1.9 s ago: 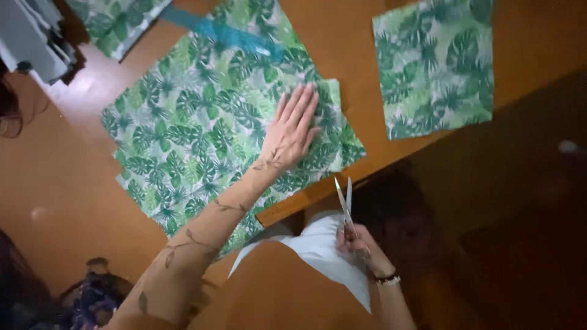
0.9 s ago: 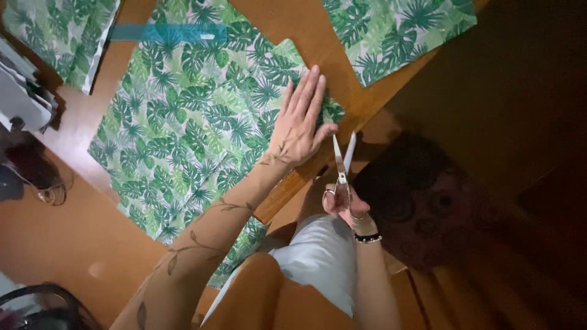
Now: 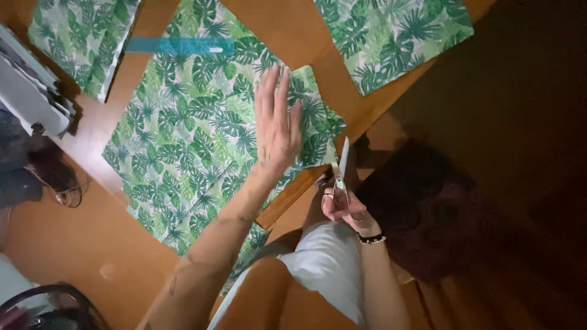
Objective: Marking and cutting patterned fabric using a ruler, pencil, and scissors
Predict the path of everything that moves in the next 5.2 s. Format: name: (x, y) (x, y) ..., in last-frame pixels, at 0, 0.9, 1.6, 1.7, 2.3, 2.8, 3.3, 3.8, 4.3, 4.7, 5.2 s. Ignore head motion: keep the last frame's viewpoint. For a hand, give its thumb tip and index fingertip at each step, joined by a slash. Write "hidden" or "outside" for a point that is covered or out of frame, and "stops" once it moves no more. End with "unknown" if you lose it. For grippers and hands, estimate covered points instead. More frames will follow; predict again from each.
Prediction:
silver metal scissors: (340, 181) (341, 174) (337, 146) (336, 147) (340, 147) (323, 126) (325, 126) (320, 117) (339, 116) (428, 153) (449, 128)
square leaf-print fabric piece: (390, 27) (390, 27) (390, 27) (390, 27) (390, 27) (390, 27) (390, 27) (390, 27) (390, 27) (390, 27) outside
small leaf-print fabric piece: (293, 119) (298, 116) (292, 116) (292, 114) (303, 127) (289, 130) (288, 131) (288, 132) (290, 135) (292, 131) (283, 128)
left hand: (300, 103)/(289, 73) (318, 122)/(301, 87) (312, 118)/(294, 79) (311, 119)/(292, 81) (325, 131)/(308, 89) (317, 132)/(296, 93) (315, 132)/(295, 93) (315, 133)/(296, 95) (320, 137)/(298, 96) (343, 110)/(327, 68) (391, 36)/outside
right hand: (349, 211)/(328, 211) (363, 207)/(342, 194) (349, 123)/(336, 114) (347, 132)/(333, 123) (352, 177)/(339, 185) (336, 149)/(321, 113) (320, 146)/(317, 130) (326, 132)/(317, 112) (335, 137)/(339, 156) (429, 190)/(415, 197) (446, 169)/(421, 175)

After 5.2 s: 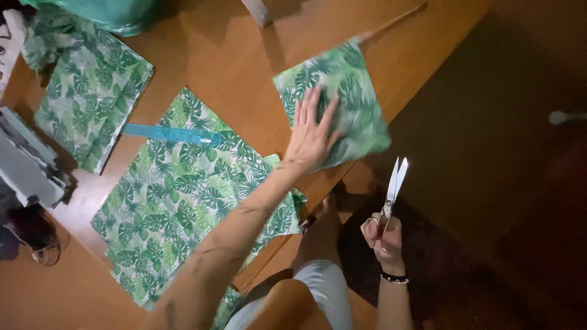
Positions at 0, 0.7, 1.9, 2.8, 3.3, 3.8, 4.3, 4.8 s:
silver metal scissors: (389, 202) (413, 141) (376, 170) (376, 164) (376, 163) (379, 160) (378, 164) (394, 149)
square leaf-print fabric piece: (334, 105) (314, 102) (333, 107) (330, 107) (333, 111) (336, 117) (339, 125) (338, 132)
left hand: (341, 131)/(337, 98) (346, 113)/(323, 80) (349, 120)/(333, 87) (351, 123)/(338, 90) (353, 128)/(343, 95) (355, 134)/(348, 100) (358, 143)/(349, 108) (358, 151)/(353, 116)
right hand: (387, 237)/(373, 237) (437, 179)/(389, 181) (398, 201)/(360, 199) (399, 194)/(366, 197) (393, 191)/(366, 192) (393, 188)/(365, 191) (386, 190)/(361, 192) (411, 166)/(368, 146)

